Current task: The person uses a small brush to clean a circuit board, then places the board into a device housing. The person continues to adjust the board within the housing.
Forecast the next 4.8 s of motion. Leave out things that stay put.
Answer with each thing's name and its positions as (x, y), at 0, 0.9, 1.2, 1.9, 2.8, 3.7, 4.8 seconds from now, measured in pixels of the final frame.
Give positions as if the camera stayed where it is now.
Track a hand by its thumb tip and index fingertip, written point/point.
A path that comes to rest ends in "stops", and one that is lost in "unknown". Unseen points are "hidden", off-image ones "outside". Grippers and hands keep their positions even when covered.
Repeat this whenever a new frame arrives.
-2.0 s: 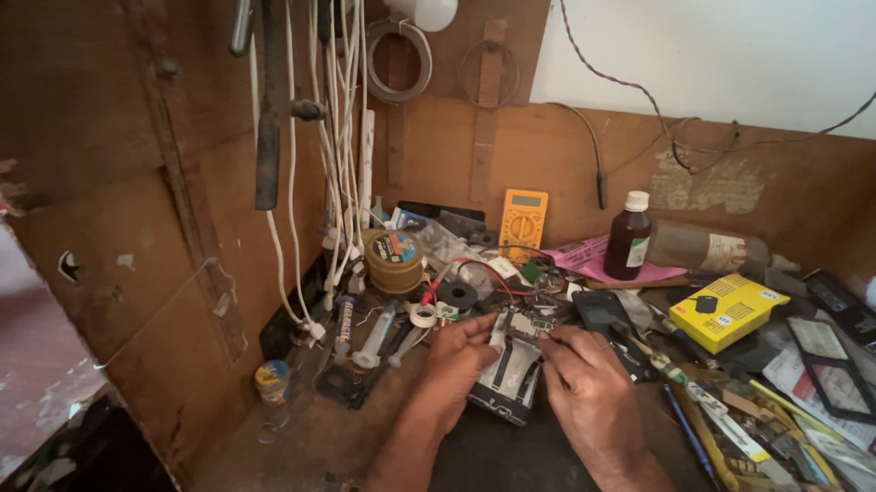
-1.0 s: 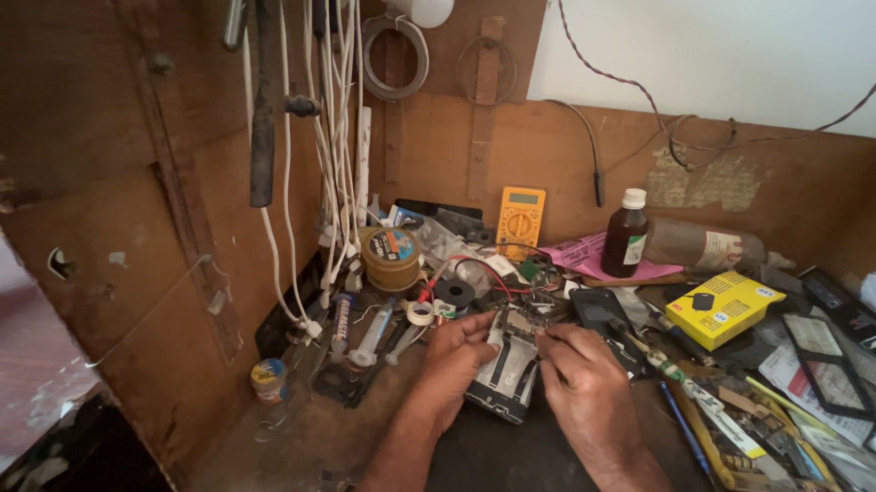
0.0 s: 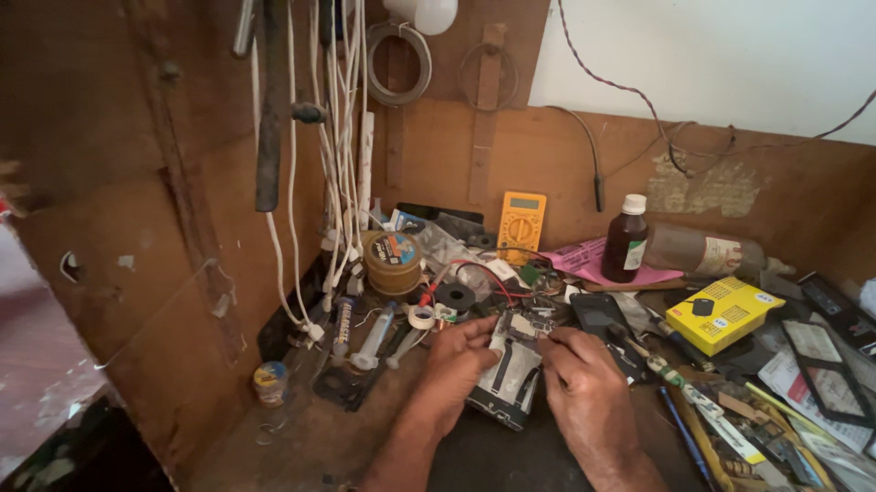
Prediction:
open smartphone housing: (509, 372) (507, 371) (507, 370) (508, 372) (522, 387) (519, 386) (519, 400)
small phone circuit board: (530, 328) (522, 324) (521, 323) (526, 329) (536, 339) (532, 338) (526, 348)
left hand: (499, 357)/(508, 321) (498, 355)/(507, 320) (497, 357)/(505, 320) (497, 358)/(504, 320) (498, 335)/(518, 332) (504, 348)/(517, 325) (519, 340)/(518, 340)
right hand: (546, 360)/(542, 341) (551, 357)/(539, 338) (553, 362)/(537, 337) (575, 338)/(572, 325) (556, 346)/(549, 338) (561, 348)/(554, 334) (547, 353)/(541, 348)

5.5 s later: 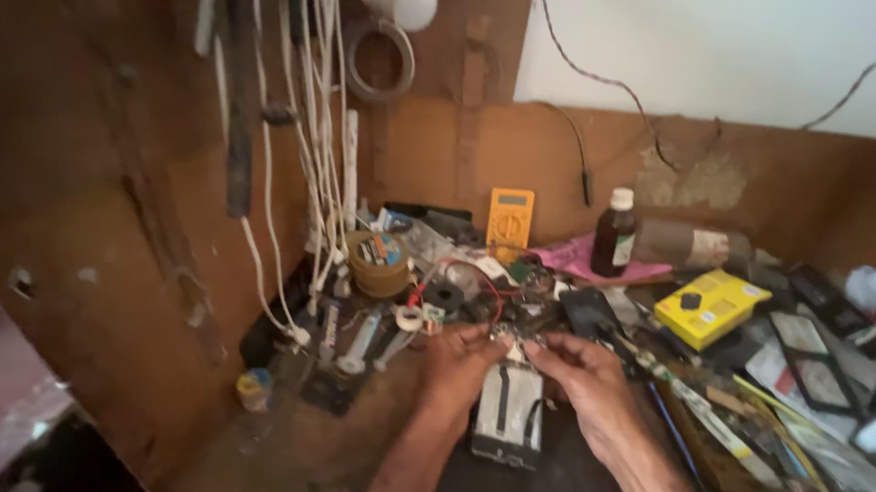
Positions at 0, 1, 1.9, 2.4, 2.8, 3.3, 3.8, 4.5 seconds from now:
open smartphone housing: (511, 399) (546, 394) (546, 398) (531, 402) stops
small phone circuit board: (513, 346) (544, 342) (552, 347) (530, 351) stops
left hand: (508, 341)/(506, 331) (533, 377)/(546, 337) (533, 379)/(545, 341) (519, 349)/(516, 332) (521, 350)/(520, 340) stops
right hand: (533, 351)/(530, 348) (549, 326)/(541, 330) (572, 324)/(553, 329) (554, 351)/(548, 343) (548, 352)/(547, 347) (550, 328)/(548, 343) (546, 335)/(551, 347) (566, 331)/(548, 343)

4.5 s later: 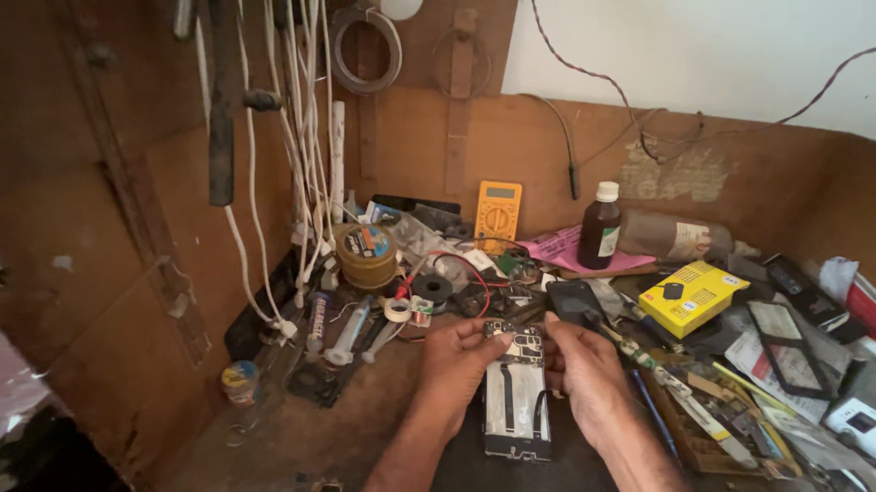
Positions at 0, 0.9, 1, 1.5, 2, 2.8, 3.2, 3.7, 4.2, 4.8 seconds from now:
open smartphone housing: (516, 392) (516, 389) (517, 391) (515, 392) (520, 389) (521, 379) (508, 355) (500, 350) stops
small phone circuit board: (516, 342) (517, 341) (517, 340) (515, 343) (520, 340) (521, 333) (501, 314) (490, 310) stops
left hand: (509, 340)/(510, 329) (482, 325)/(503, 329) (487, 324)/(505, 330) (495, 332)/(503, 331) (485, 323)/(500, 333) (512, 362)/(514, 337) (493, 341)/(492, 316) (485, 333)/(483, 310) (487, 337)/(486, 305) (486, 338)/(491, 306)
right hand: (553, 322)/(536, 334) (548, 329)/(542, 335) (547, 329)/(540, 335) (543, 329)/(536, 338) (548, 330)/(543, 333) (552, 323)/(544, 329) (576, 320)/(572, 314) (576, 334)/(565, 320) (526, 354)/(501, 317) (522, 364)/(495, 319)

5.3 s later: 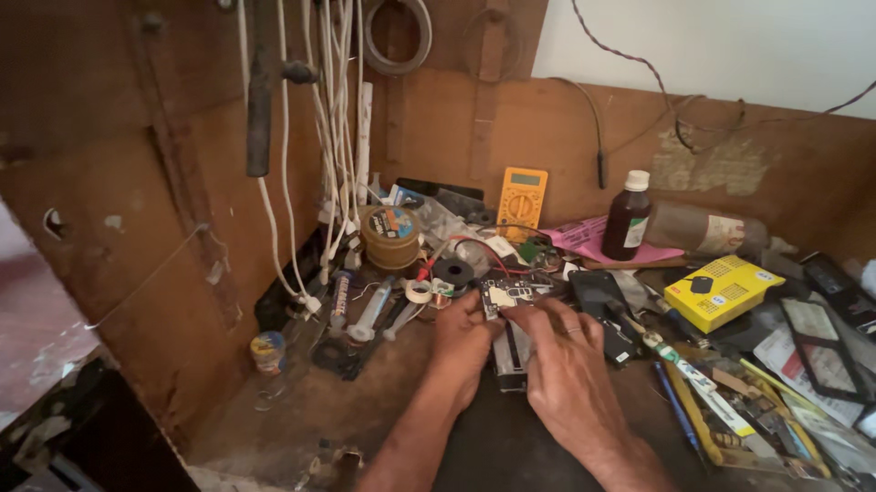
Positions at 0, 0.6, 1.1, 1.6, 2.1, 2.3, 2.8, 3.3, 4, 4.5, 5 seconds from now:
left hand: (504, 326)/(509, 292) (504, 321)/(514, 298) (498, 326)/(507, 297) (498, 325)/(504, 298) (500, 335)/(494, 298) (501, 332)/(499, 299) (512, 336)/(511, 305) (521, 333)/(511, 311) (517, 325)/(511, 310) stops
right hand: (540, 355)/(515, 308) (531, 355)/(509, 306) (524, 345)/(510, 307) (513, 346)/(505, 314) (564, 333)/(562, 321) (542, 342)/(549, 319) (538, 336)/(559, 314) (539, 333)/(556, 315) (556, 332)/(541, 310) (552, 344)/(528, 319) (546, 351)/(527, 327)

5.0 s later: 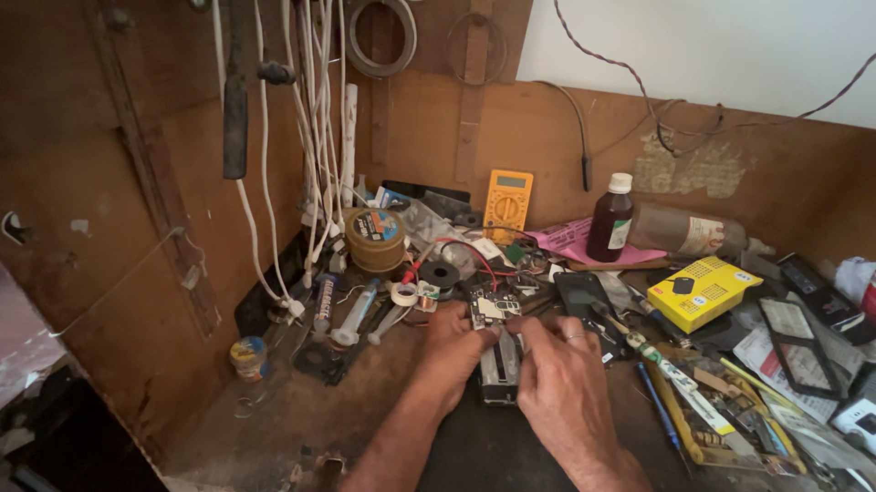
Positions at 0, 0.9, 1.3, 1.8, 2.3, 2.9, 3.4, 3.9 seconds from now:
right hand: (532, 353)/(513, 329) (554, 346)/(529, 316) (544, 346)/(534, 318) (530, 340)/(532, 331) (522, 334)/(544, 324) (519, 342)/(521, 304) (520, 352)/(512, 310) (526, 350)/(518, 315)

